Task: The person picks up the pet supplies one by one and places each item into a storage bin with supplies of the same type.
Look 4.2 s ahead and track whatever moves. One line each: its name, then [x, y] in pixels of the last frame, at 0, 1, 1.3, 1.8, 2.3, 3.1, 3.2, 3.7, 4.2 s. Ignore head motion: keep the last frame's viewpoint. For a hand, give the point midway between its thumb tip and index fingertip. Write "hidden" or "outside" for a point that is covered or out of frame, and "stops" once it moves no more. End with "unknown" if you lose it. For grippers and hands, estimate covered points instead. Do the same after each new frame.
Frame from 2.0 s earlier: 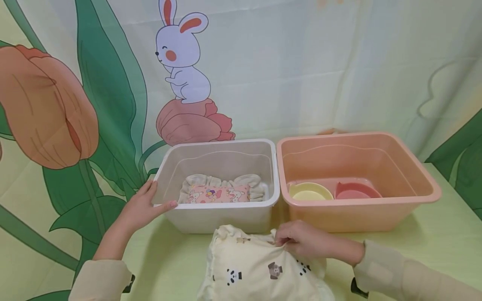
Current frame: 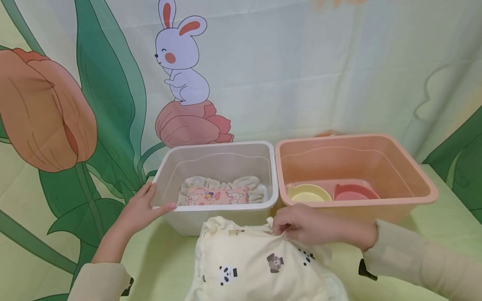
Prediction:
cream ruffled pet pillow with animal print: [260, 267] [254, 252] [252, 247] [250, 235] [246, 223] [241, 207] [240, 205] [235, 198] [231, 190]
right hand: [273, 227] [268, 210] [267, 205] [265, 193] [262, 184] [258, 171] [257, 170] [252, 165] [248, 161]

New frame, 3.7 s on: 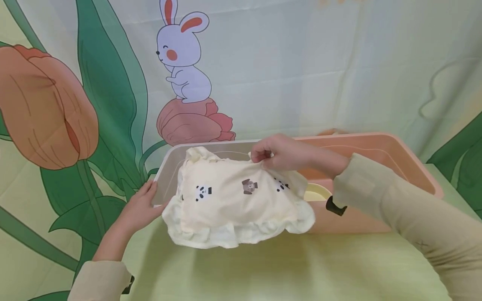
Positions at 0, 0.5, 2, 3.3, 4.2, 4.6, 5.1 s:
cream ruffled pet pillow with animal print: [237, 197] [233, 189] [225, 176] [223, 168] [222, 168] [220, 171] [219, 173]
right hand: [254, 164] [250, 159] [242, 150] [240, 147] [238, 147] [236, 150] [235, 150]

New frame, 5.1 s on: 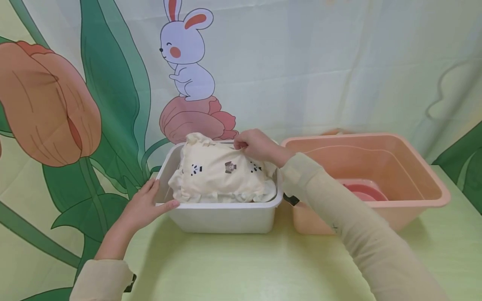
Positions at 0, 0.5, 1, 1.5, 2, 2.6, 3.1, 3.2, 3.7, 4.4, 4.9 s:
cream ruffled pet pillow with animal print: [222, 172] [221, 175] [222, 177] [220, 176] [218, 172] [217, 170] [217, 172] [217, 173] [218, 178] [220, 183] [220, 185]
right hand: [238, 149] [236, 151] [234, 152] [230, 151] [228, 149] [230, 149] [228, 150] [228, 150] [229, 154] [229, 160] [229, 163]

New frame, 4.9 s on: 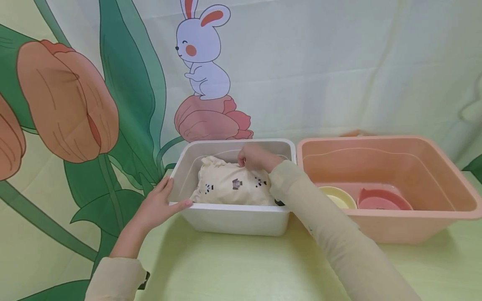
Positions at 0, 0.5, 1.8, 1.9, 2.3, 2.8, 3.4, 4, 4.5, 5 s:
right hand: [242, 164] [244, 167] [236, 171] [235, 169] [235, 166] [237, 159] [239, 158] [244, 161] [249, 160] [255, 160]

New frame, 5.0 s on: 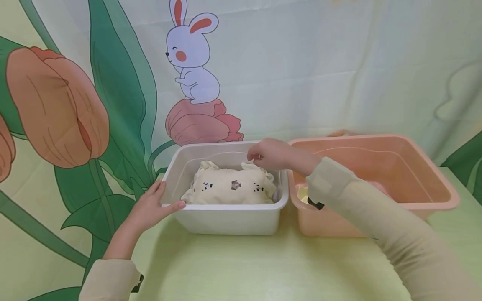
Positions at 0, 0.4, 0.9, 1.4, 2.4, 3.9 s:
right hand: [246, 161] [249, 166] [254, 169] [259, 170] [273, 168] unknown

